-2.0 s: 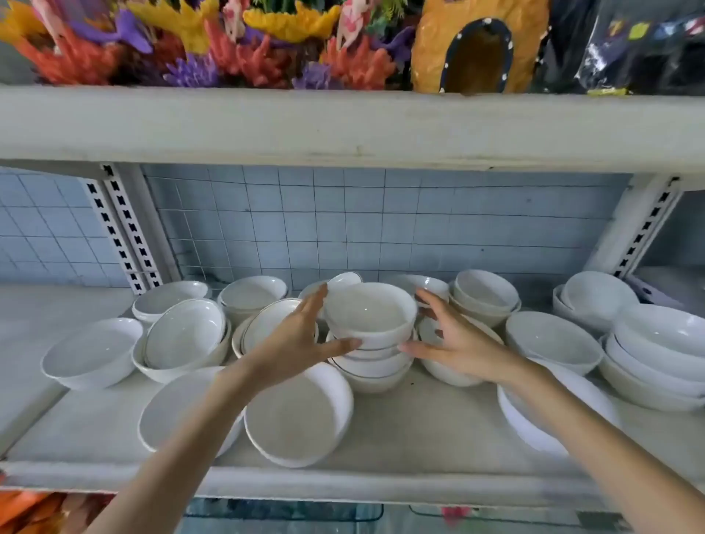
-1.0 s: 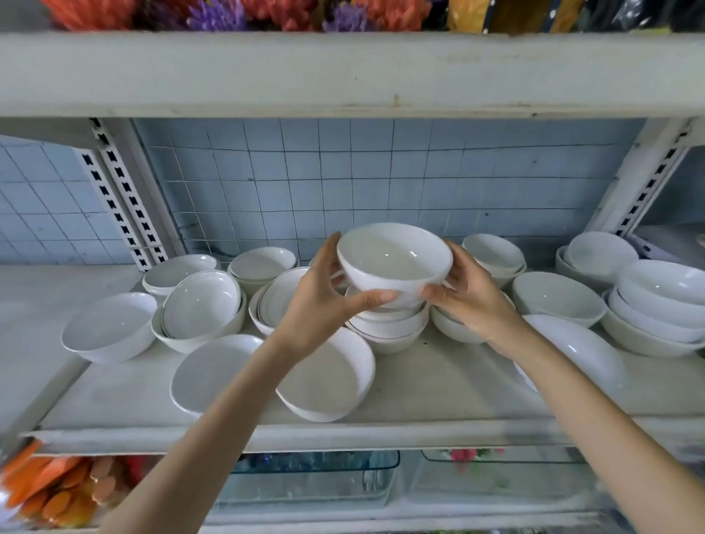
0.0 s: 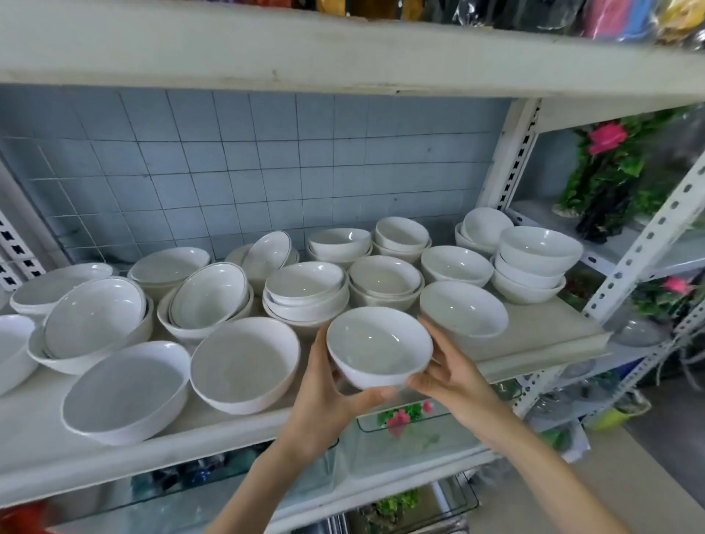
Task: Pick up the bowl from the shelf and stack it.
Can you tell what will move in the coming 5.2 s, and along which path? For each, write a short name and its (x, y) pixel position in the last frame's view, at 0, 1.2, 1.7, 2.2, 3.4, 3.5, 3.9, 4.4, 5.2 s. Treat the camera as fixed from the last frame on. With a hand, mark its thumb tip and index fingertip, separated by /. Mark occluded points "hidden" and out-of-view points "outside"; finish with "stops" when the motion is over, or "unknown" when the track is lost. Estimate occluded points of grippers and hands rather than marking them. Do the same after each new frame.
white ceramic bowl: (379, 348) (382, 338) (381, 340) (382, 339) (372, 369) (372, 369) (373, 368) (388, 372) (433, 362)
white ceramic bowl: (464, 314) (464, 314) (464, 312) (471, 307) (386, 325) (387, 325) (389, 323) (393, 323) (444, 314)
left hand: (397, 394)/(352, 322) (400, 385)/(346, 316) (396, 385)/(349, 316) (397, 384)/(350, 314) (394, 378)/(347, 317) (396, 379)/(344, 315) (395, 376)/(343, 311) (387, 364)/(346, 307) (429, 339)/(400, 289)
right hand: (405, 388)/(411, 313) (458, 327)/(447, 309) (459, 347)/(458, 341) (485, 315)/(486, 306) (396, 359)/(399, 359) (399, 357)/(399, 359) (399, 354)/(398, 355) (395, 358)/(410, 305) (459, 348)/(460, 299)

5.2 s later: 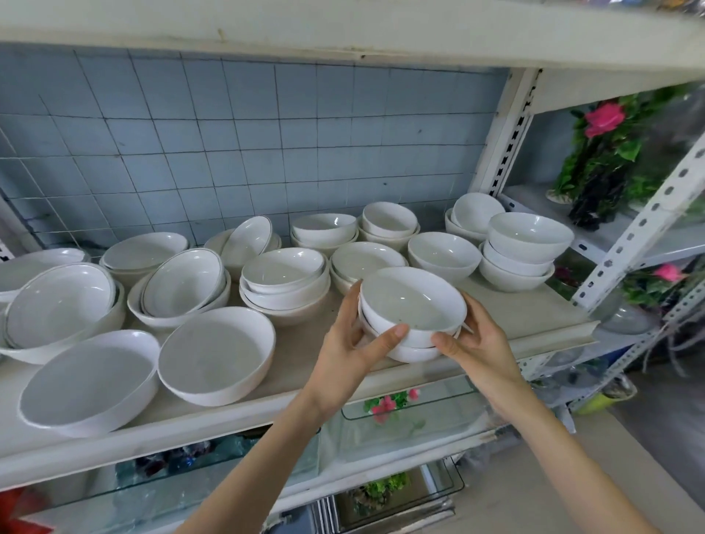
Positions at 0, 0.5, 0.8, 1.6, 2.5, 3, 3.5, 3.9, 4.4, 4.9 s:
white ceramic bowl: (410, 353) (453, 333) stops
white ceramic bowl: (412, 306) (456, 290) (456, 289) (461, 317) stops
white ceramic bowl: (530, 238) (530, 238) (530, 238) (530, 238) (523, 238) (514, 215) (451, 267) (451, 277) stops
left hand: (406, 330)/(379, 278) (468, 311)/(429, 266) (467, 308)/(426, 267) (473, 315)/(421, 275) (463, 314)/(422, 276) (463, 315)/(421, 276) (463, 313)/(421, 275) (462, 313)/(421, 276) (475, 291)/(429, 255) (466, 296)/(427, 259)
right hand: (435, 340)/(441, 288) (471, 318)/(476, 274) (481, 315)/(473, 269) (544, 260)/(531, 251) (536, 251)/(533, 238) (535, 238)/(534, 223) (481, 290)/(475, 281) (478, 305)/(483, 298) (511, 292)/(482, 242) (503, 291)/(480, 248)

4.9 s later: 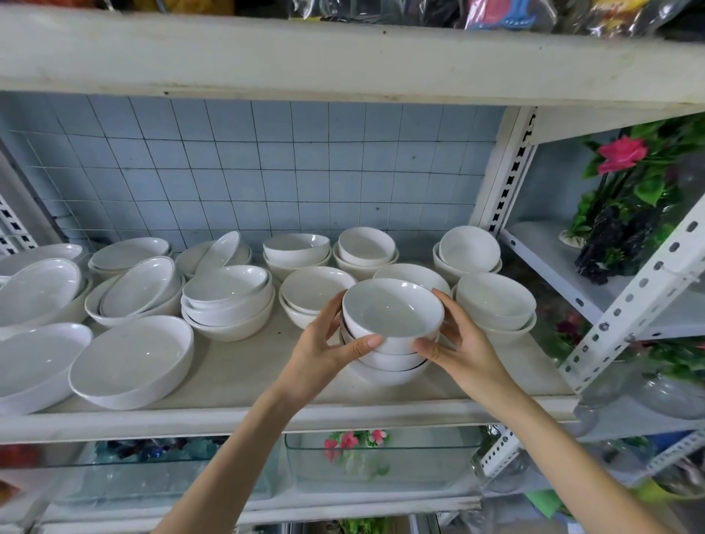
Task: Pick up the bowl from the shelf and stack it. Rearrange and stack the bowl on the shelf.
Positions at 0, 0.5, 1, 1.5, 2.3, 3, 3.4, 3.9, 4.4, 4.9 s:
white ceramic bowl: (296, 248) (296, 248) (296, 248) (296, 248) (296, 248) (301, 247) (298, 245) (294, 211) (290, 203) (346, 242)
left hand: (379, 341)/(364, 294) (380, 337)/(361, 295) (390, 358)/(361, 294) (345, 328)/(333, 273) (277, 245)/(263, 213) (298, 262)/(275, 235) (299, 259)/(269, 221) (291, 235)/(271, 201) (289, 239)/(259, 182) (345, 295)/(314, 220)
right hand: (413, 343)/(423, 289) (414, 344)/(425, 288) (399, 352)/(423, 290) (432, 300)/(433, 264) (315, 246)/(328, 218) (306, 257)/(315, 248) (308, 256)/(315, 245) (309, 230)/(316, 219) (311, 230)/(321, 212) (370, 287)/(374, 261)

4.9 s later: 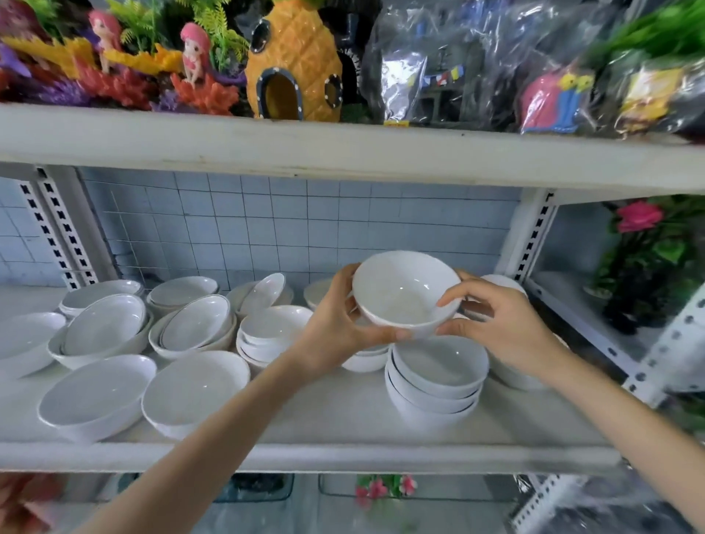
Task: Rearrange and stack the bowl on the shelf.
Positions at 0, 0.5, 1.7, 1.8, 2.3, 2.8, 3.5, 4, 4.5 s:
white ceramic bowl: (407, 292) (456, 327) (444, 347) stops
left hand: (406, 340)/(377, 271) (461, 367)/(431, 303) (445, 380)/(420, 319) (440, 380)/(419, 321) (395, 379)/(382, 329) (316, 389)/(283, 345) (135, 483)/(91, 418) (34, 438)/(26, 379) (77, 402)/(72, 365)
right hand: (433, 334)/(434, 311) (480, 363)/(488, 306) (462, 384)/(469, 321) (463, 384)/(469, 324) (488, 387)/(494, 333) (553, 405)/(559, 349) (425, 430)/(436, 376) (268, 417)/(310, 376) (234, 406)/(273, 372)

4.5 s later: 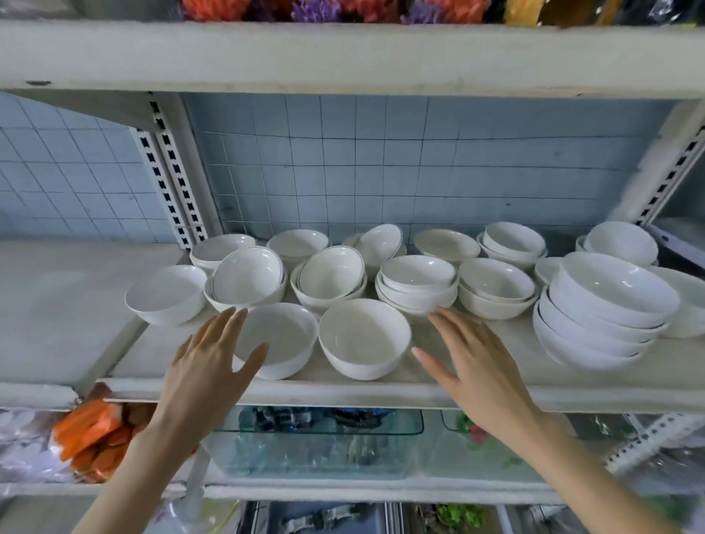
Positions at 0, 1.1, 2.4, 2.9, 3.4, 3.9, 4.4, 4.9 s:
cream-white ceramic bowl: (363, 338) (361, 338) (311, 314) (373, 318) (520, 291) (658, 232) (635, 267) (631, 273)
left hand: (270, 342)/(245, 310) (264, 368)/(251, 308) (293, 340)/(290, 271) (346, 354)/(350, 273) (521, 287)/(502, 258) (651, 252)/(617, 198) (617, 295)/(597, 243) (608, 329)/(578, 267)
right hand: (418, 346)/(431, 316) (361, 366)/(389, 313) (319, 354)/(357, 342) (367, 367)/(416, 289) (574, 297)/(547, 272) outside/(701, 209) (692, 299)/(675, 250) (700, 306)/(680, 258)

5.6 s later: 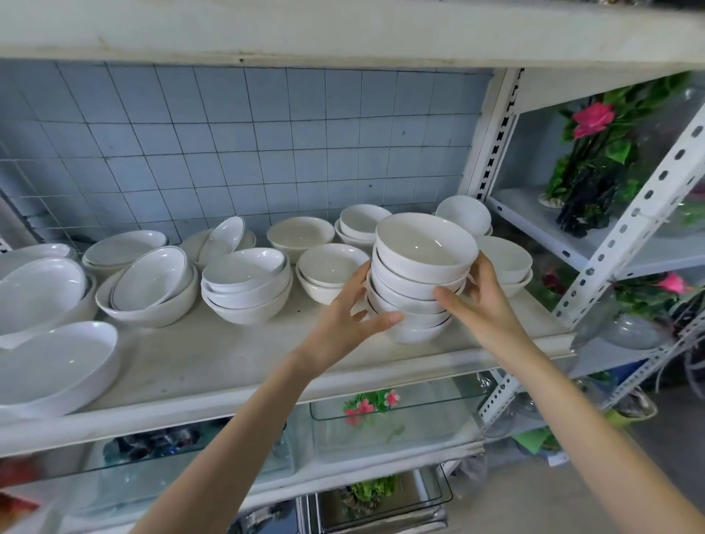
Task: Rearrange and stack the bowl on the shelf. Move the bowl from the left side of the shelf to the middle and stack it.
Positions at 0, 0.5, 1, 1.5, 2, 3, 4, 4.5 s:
white ceramic bowl: (55, 368) (55, 368) (55, 368) (55, 368) (55, 368) (84, 367) (57, 369) (61, 369)
left hand: (407, 314)/(380, 259) (398, 278)/(390, 249) (399, 286)/(389, 257) (261, 334)/(254, 300) outside (43, 416)/(38, 342) outside outside
right hand: (433, 289)/(453, 240) (432, 272)/(448, 240) (428, 273)/(446, 241) (404, 329)/(451, 285) (201, 386)/(248, 344) (22, 411)/(82, 330) outside/(87, 325) outside/(83, 331)

